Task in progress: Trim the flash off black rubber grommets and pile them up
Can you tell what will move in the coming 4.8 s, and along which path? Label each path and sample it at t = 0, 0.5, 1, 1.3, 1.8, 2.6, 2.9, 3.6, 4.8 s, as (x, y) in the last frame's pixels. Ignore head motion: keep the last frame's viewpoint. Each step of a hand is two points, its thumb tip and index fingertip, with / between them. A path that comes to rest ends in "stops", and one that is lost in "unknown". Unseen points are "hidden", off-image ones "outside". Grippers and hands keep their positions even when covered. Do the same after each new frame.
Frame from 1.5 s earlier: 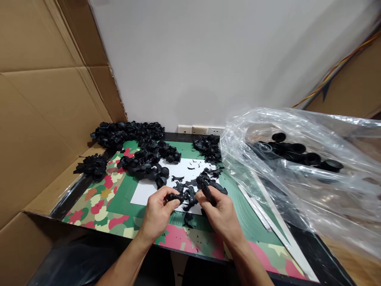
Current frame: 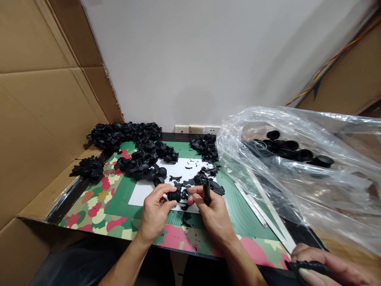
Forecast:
black pen-shaped trimming tool: (207, 191) (192, 195) (191, 196) (184, 183) (221, 173) (197, 190) (200, 187) (200, 186) (220, 194)
black ribbed rubber grommet: (174, 195) (170, 197) (173, 199) (172, 182) (176, 184) (176, 190) (177, 192) (176, 195) (168, 198)
left hand: (175, 200)/(177, 190) (175, 200)/(172, 189) (176, 203)/(174, 190) (179, 184)/(168, 170) (177, 188)/(169, 176) (178, 193)/(174, 187) (181, 201)/(182, 185) (178, 198)/(173, 190) (173, 199)/(172, 198)
right hand: (193, 193)/(189, 192) (179, 199)/(177, 200) (179, 198)/(179, 206) (184, 194)/(186, 194) (210, 171)/(210, 177) (182, 192)/(183, 197) (181, 191)/(184, 196) (181, 190)/(187, 199) (203, 192)/(196, 193)

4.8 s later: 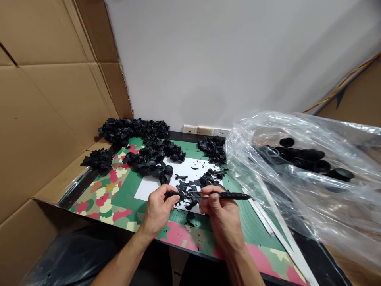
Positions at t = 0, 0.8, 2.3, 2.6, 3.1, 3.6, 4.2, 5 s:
black pen-shaped trimming tool: (227, 195) (224, 198) (229, 204) (225, 203) (232, 213) (235, 195) (200, 194) (200, 191)
black ribbed rubber grommet: (174, 195) (177, 196) (184, 207) (183, 207) (189, 219) (181, 206) (181, 200) (181, 196)
left hand: (179, 196)/(177, 194) (183, 197)/(181, 196) (187, 207)/(185, 207) (187, 208)/(185, 209) (191, 214)/(190, 216) (184, 206)/(184, 204) (183, 203)/(180, 197) (183, 202)/(179, 189)
right hand: (210, 191)/(202, 191) (200, 194)/(198, 194) (205, 199)/(202, 198) (201, 200)/(198, 199) (208, 197)/(205, 200) (220, 193)/(212, 199) (189, 200)/(185, 204) (187, 196)/(188, 203)

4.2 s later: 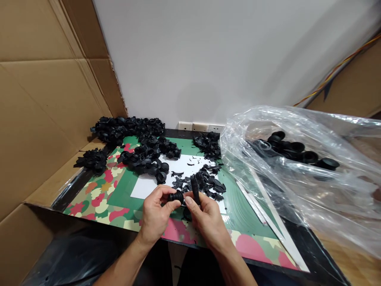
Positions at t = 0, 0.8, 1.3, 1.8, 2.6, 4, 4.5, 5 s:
black pen-shaped trimming tool: (195, 190) (195, 187) (193, 185) (202, 186) (196, 187) (225, 189) (262, 191) (253, 185)
black ribbed rubber grommet: (177, 197) (177, 193) (173, 191) (167, 188) (173, 191) (203, 196) (234, 189) (232, 185)
left hand: (179, 200)/(176, 194) (179, 198)/(174, 186) (176, 192)/(173, 185) (166, 185)/(170, 184) (171, 185)/(171, 193) (206, 190)/(201, 198) (241, 186)/(232, 190) (244, 186)/(231, 189)
right hand: (184, 196)/(181, 201) (183, 192)/(184, 199) (182, 190)/(181, 195) (189, 190)/(187, 195) (183, 189)/(182, 191) (208, 189)/(211, 198) (245, 189)/(239, 191) (239, 183)/(232, 187)

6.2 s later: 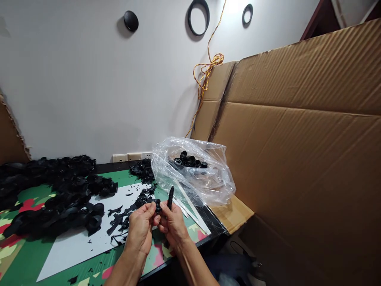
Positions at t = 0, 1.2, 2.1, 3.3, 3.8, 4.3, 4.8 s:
black pen-shaped trimming tool: (170, 199) (168, 208) (169, 204) (159, 216) (173, 207) (160, 218) (151, 218)
black ribbed rubber grommet: (158, 206) (157, 210) (155, 211) (152, 205) (142, 210) (122, 227) (128, 227)
left hand: (161, 201)/(158, 207) (160, 201)/(155, 213) (157, 201)/(152, 214) (154, 196)/(150, 208) (142, 206)/(140, 219) (126, 220)/(129, 226) (129, 234)/(126, 219)
right hand: (161, 200)/(161, 207) (163, 205)/(160, 210) (159, 206)/(161, 211) (162, 216)/(151, 204) (160, 207)/(158, 211) (145, 221)/(143, 224) (133, 225)/(136, 226)

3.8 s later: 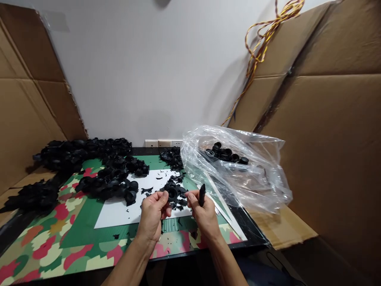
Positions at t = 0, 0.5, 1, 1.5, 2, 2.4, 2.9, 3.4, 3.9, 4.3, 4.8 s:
black pen-shaped trimming tool: (202, 195) (188, 203) (179, 201) (182, 198) (183, 194) (180, 193) (236, 157) (172, 193) (169, 181) (165, 157) (174, 171)
black ribbed rubber grommet: (171, 192) (152, 203) (157, 204) (158, 206) (160, 206) (159, 208) (214, 157) hidden hidden hidden hidden
bunch of black rubber scraps: (176, 191) (176, 191) (176, 191) (176, 191) (176, 191) (176, 191) (176, 191) (163, 197) (167, 186) (167, 170) (169, 174)
left hand: (171, 189)/(168, 199) (156, 198)/(158, 203) (158, 210)/(156, 197) (160, 212)/(159, 199) (159, 209)/(158, 201) (157, 209)/(158, 203) (139, 188)/(140, 183) (132, 197)/(133, 194) (127, 201)/(130, 198) (130, 188)/(132, 185) (130, 182)/(128, 178)
right hand: (188, 193)/(186, 196) (173, 203)/(171, 204) (163, 204)/(164, 204) (163, 204)/(166, 200) (164, 201)/(168, 199) (162, 200)/(165, 200) (220, 158)/(219, 156) (170, 201)/(167, 185) (171, 183)/(169, 185) (167, 161)/(168, 155) (170, 170)/(168, 171)

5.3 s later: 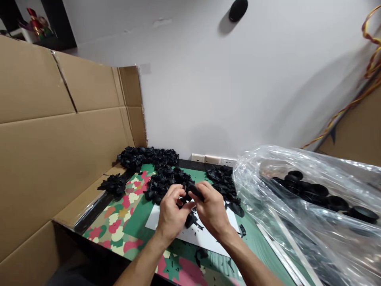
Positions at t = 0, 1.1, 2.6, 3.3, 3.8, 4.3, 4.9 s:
black pen-shaped trimming tool: (196, 192) (214, 184) (219, 172) (193, 195) (186, 206) (179, 222) (198, 206)
cluster of untrimmed black grommets: (187, 207) (182, 218) (180, 211) (185, 212) stops
black ribbed rubber grommet: hidden hidden hidden (176, 191) (181, 199) (179, 204) (176, 203)
left hand: (188, 202)/(189, 199) (179, 206)/(178, 204) (183, 205)/(183, 211) (176, 189)/(173, 197) (181, 191)/(181, 200) (182, 195)/(180, 204) (176, 196)/(176, 207)
right hand: (193, 193)/(190, 197) (206, 188)/(203, 193) (207, 178)/(205, 180) (186, 196)/(183, 191) (193, 201)/(185, 203) (188, 206)/(183, 208) (194, 205)/(185, 196)

